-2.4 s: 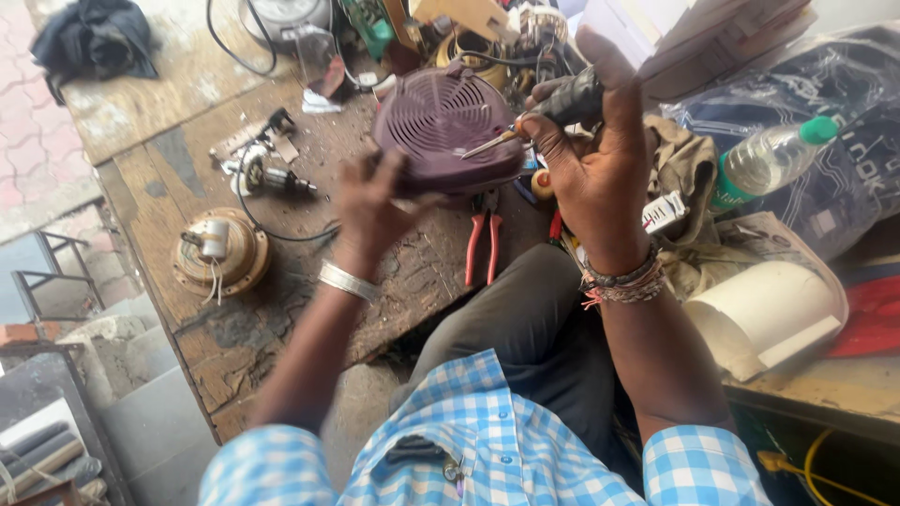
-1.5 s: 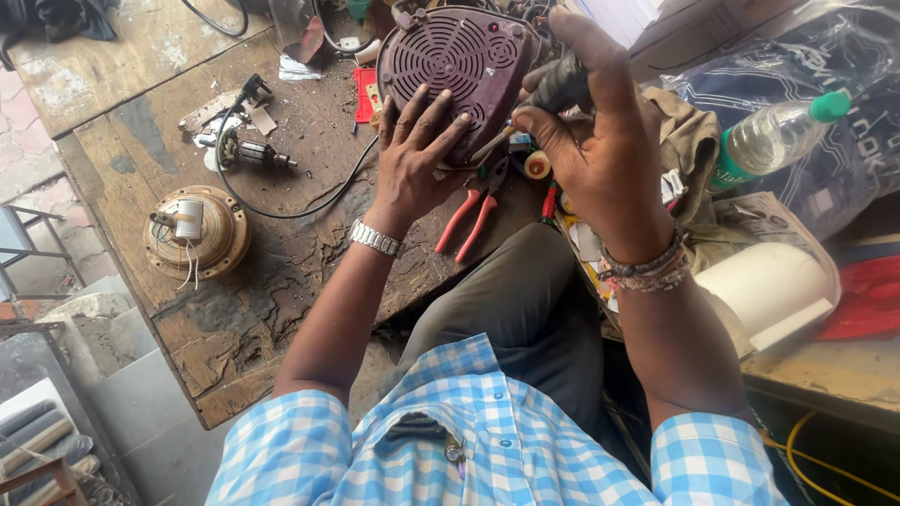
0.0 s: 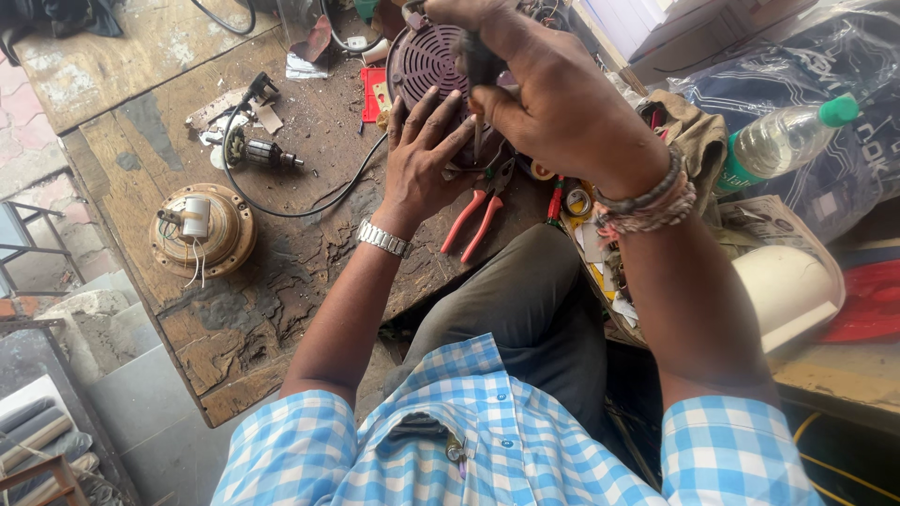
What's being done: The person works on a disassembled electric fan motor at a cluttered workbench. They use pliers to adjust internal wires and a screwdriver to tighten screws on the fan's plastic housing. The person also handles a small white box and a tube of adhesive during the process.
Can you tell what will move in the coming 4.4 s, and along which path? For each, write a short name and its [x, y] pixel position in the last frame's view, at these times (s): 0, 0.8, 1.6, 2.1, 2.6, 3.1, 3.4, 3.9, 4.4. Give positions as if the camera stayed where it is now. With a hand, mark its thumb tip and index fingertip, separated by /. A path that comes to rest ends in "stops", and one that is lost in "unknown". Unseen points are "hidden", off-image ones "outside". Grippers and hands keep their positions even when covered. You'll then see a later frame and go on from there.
right hand: [462, 93]/[439, 7] [442, 95]/outside [459, 107]/[466, 10] [449, 109]/[462, 14] [454, 105]/[455, 16] [456, 101]/[465, 3] [455, 110]/[458, 17] [459, 98]/[473, 0] [460, 95]/[470, 0]

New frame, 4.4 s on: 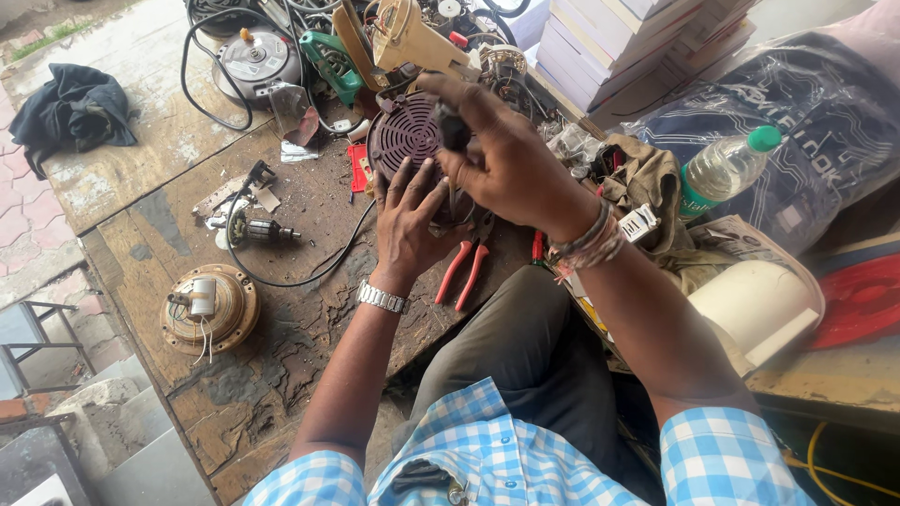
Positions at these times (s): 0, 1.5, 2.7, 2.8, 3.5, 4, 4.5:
right hand: [429, 161]/[425, 87] [427, 166]/[416, 91] [432, 163]/[435, 78] [433, 161]/[436, 80] [427, 169]/[422, 94] [440, 179]/[425, 98] [447, 165]/[424, 108]

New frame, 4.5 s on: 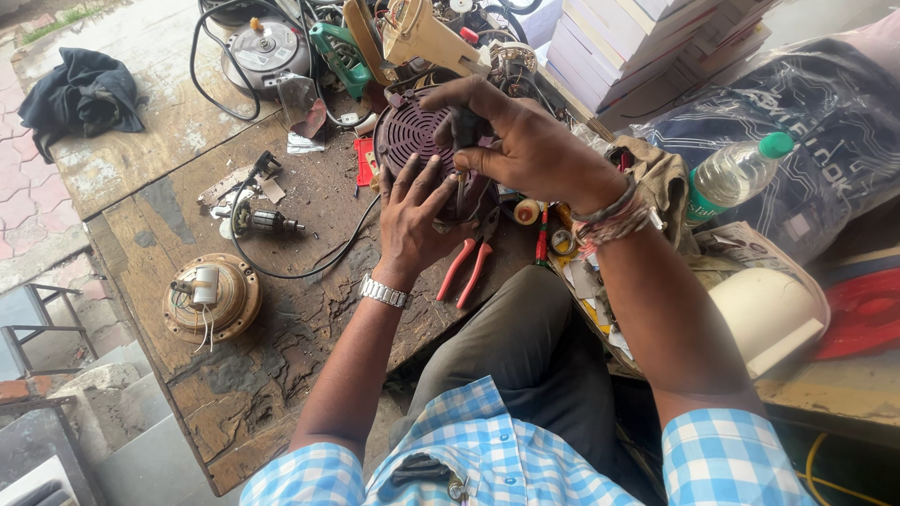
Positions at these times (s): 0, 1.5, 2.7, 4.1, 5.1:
purple plastic motor housing: [427, 141] [444, 142] [418, 163] [418, 163] [425, 153]
black-handled screwdriver: [465, 138] [542, 217] [484, 226] [493, 244] [493, 244]
red-handled pliers: [470, 260] [470, 260] [472, 242] stops
left hand: [474, 230]/[455, 176] [470, 226]/[454, 173] [478, 268]/[472, 257] [450, 264]/[450, 255] [422, 191]/[387, 158]
right hand: [453, 162]/[432, 104] [533, 213]/[568, 166] [489, 258]/[478, 246] [471, 268]/[460, 246] [531, 176]/[513, 178]

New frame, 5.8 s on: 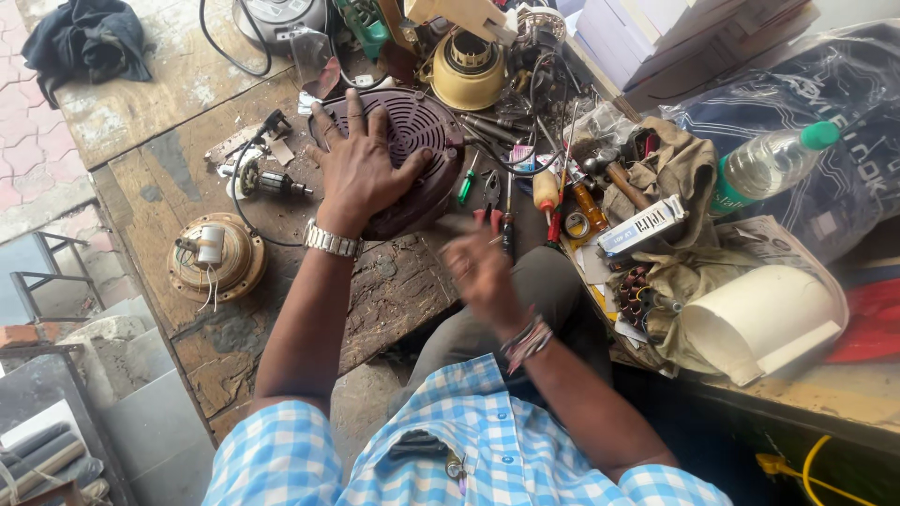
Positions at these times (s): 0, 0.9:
left hand: [431, 154]/[376, 103] [436, 158]/[429, 115]
right hand: [451, 249]/[448, 251] [594, 251]/[600, 240]

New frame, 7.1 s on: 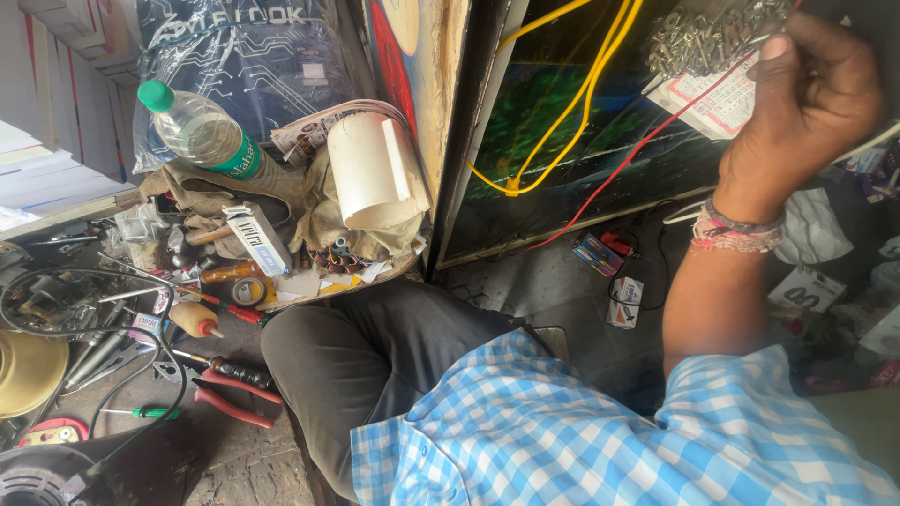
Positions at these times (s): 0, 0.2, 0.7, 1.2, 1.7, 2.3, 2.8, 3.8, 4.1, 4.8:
purple plastic motor housing: [91, 471] [94, 475] outside [77, 471] [76, 470] [78, 467] [78, 467] [80, 478] stops
small metal screw: [757, 41] [619, 128] [286, 339] [116, 386] [121, 392] [119, 375] [123, 385] hidden hidden hidden
left hand: [92, 445]/[41, 445] [98, 431]/[47, 429] [85, 474]/[19, 477] [113, 407]/[53, 406] [119, 401]/[59, 401] [116, 401]/[60, 401] [116, 401]/[62, 402] [116, 414]/[56, 415] stops
right hand: [779, 42]/[799, 29] [748, 55]/[764, 41] [300, 326]/[287, 321] [120, 375]/[103, 377] [135, 378]/[114, 386] [134, 368]/[94, 376] [128, 383]/[113, 377] [137, 397]/[117, 389] [130, 396]/[110, 395] [130, 397]/[109, 398]

